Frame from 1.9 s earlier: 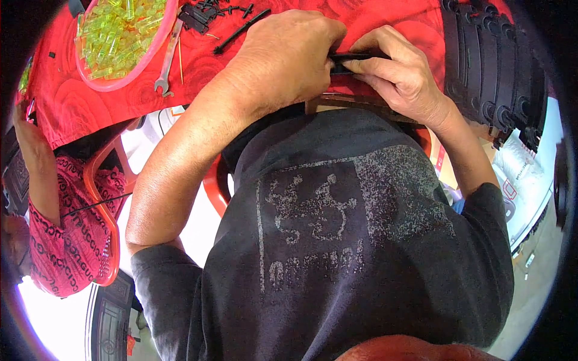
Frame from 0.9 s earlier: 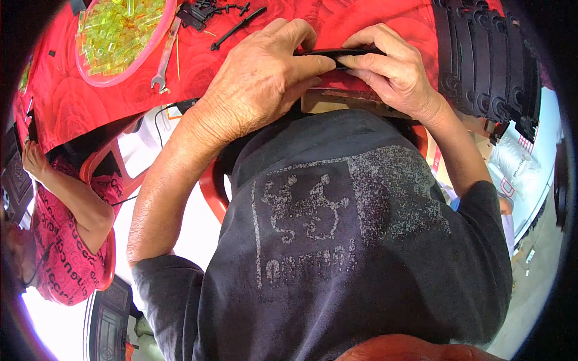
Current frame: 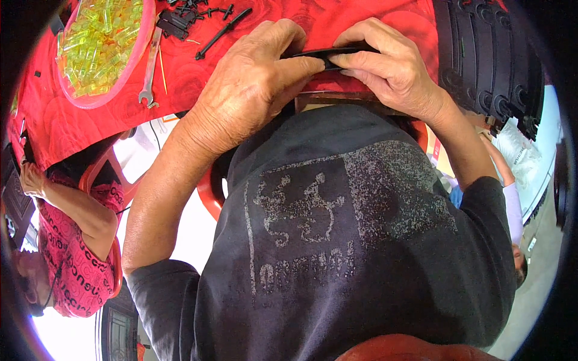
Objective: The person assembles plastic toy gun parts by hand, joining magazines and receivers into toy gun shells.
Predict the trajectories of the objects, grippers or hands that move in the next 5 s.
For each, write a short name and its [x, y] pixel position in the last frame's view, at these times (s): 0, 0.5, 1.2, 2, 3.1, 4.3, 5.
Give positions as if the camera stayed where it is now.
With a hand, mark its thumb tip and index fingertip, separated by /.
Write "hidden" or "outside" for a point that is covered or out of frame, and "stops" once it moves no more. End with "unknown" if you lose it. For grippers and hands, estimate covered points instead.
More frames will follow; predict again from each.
left hand: [299, 80]/[319, 61] [305, 81]/[308, 65] [312, 55]/[302, 37] [310, 58]/[297, 45] [314, 59]/[308, 48] [211, 45]/[207, 33] [287, 66]/[280, 61]

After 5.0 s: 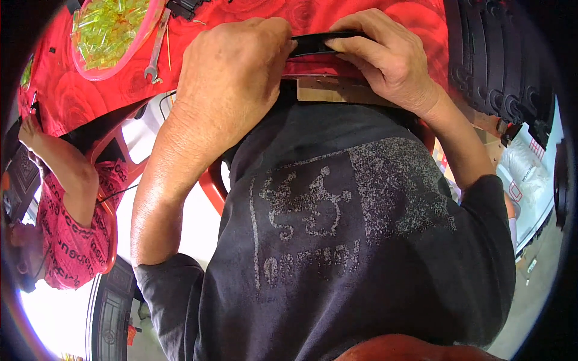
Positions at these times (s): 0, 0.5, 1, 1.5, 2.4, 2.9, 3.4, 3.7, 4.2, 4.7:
left hand: [284, 48]/[277, 43] [295, 53]/[288, 45] [292, 54]/[287, 48] [289, 60]/[281, 57] [291, 65]/[280, 65] [297, 56]/[284, 54] [289, 66]/[286, 55] [298, 56]/[289, 49] [298, 60]/[289, 52] [298, 53]/[277, 50]
right hand: [345, 51]/[334, 40] [347, 52]/[335, 39] [346, 52]/[334, 40] [343, 53]/[336, 42] [343, 56]/[335, 42] [353, 50]/[350, 45] [336, 47]/[332, 39] [337, 47]/[337, 40] [348, 51]/[347, 44] [345, 51]/[345, 45]

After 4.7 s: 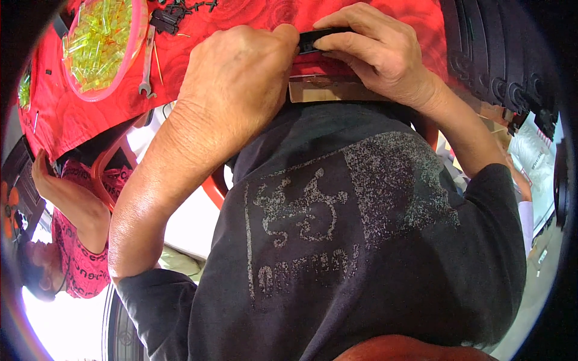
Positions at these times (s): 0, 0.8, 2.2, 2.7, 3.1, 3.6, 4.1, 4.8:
long curved black plastic shell: [308, 42] [301, 41] [304, 40] [309, 38] [305, 39] [292, 42] [307, 38] [326, 32]
left hand: [290, 54]/[268, 53] [283, 55]/[265, 55] [272, 62]/[267, 60] [278, 69]/[276, 61] [281, 59]/[271, 53] [275, 58]/[256, 57] [271, 59]/[252, 58] [264, 32]/[246, 39]
right hand: [338, 49]/[335, 43] [320, 45]/[321, 39] [324, 43]/[313, 36] [337, 55]/[307, 44] [333, 46]/[308, 32] [326, 39]/[305, 38] [335, 44]/[329, 11] [361, 45]/[355, 25]

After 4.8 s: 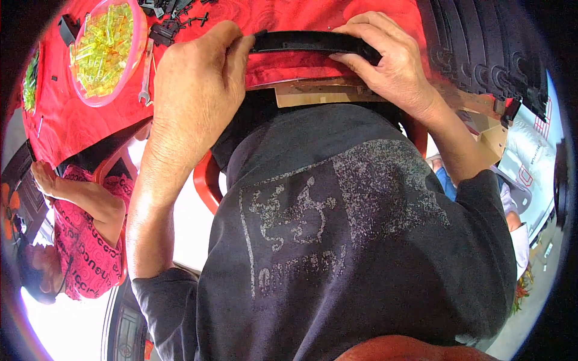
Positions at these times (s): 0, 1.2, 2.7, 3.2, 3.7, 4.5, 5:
long curved black plastic shell: [312, 41] [316, 28] [306, 43] [306, 44] [302, 45] stops
left hand: [253, 43]/[237, 51] [279, 57]/[264, 61] [274, 56]/[256, 63] [272, 59]/[259, 61] [266, 62]/[259, 61] [276, 66]/[264, 61] [288, 85]/[267, 62]
right hand: [345, 51]/[338, 31] [323, 37]/outside [332, 52]/[329, 36] [330, 54]/[330, 38] [325, 50]/[323, 35] [331, 52]/[324, 37] [330, 55]/[321, 41]

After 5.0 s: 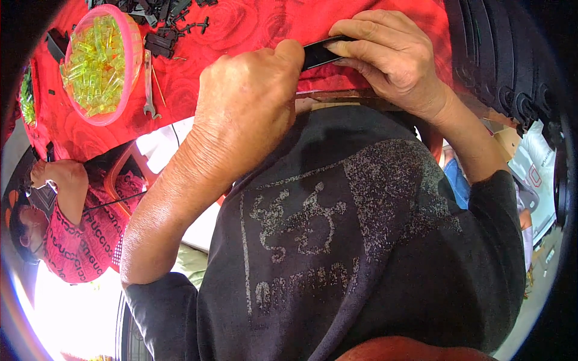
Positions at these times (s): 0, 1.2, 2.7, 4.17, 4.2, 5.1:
long curved black plastic shell: [318, 54] [321, 48] [328, 56] [309, 47] [309, 47] [314, 42]
left hand: [302, 93]/[279, 70] [290, 66]/[276, 65] [294, 86]/[290, 76] [279, 68]/[269, 58] [278, 71]/[269, 59] [287, 60]/[271, 56]
right hand: [347, 59]/[338, 44] [350, 54]/[342, 39] [350, 62]/[343, 48] [331, 52]/[324, 40] [331, 52]/[324, 40] [341, 49]/[334, 36]

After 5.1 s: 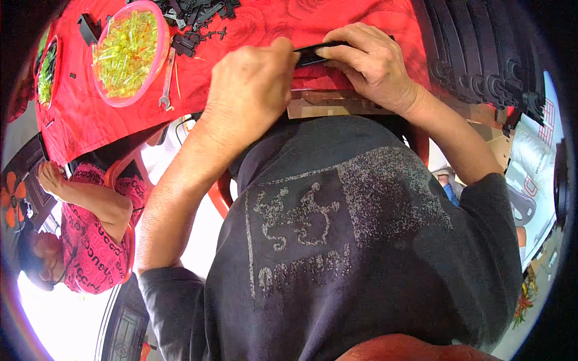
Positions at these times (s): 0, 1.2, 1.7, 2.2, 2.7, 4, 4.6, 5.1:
long curved black plastic shell: [312, 55] [329, 89] [326, 105] [326, 111] [332, 109] [357, 69] [369, 76] [379, 87]
thin black plastic rod: hidden [260, 98] [273, 108] [284, 114] [275, 111] [269, 47] [260, 48] [260, 48]
left hand: [289, 69]/[276, 65] [285, 107]/[276, 94] [290, 118]/[279, 104] [296, 124]/[285, 106] [289, 118]/[278, 105] [260, 53]/[256, 43] [337, 94]/[333, 96] [353, 103]/[345, 123]
right hand: [333, 63]/[327, 50] [364, 86]/[351, 55] [340, 105]/[342, 101] [336, 112]/[341, 112] [349, 109]/[334, 103] [415, 47]/[395, 39] [408, 66]/[392, 44] [414, 79]/[387, 54]

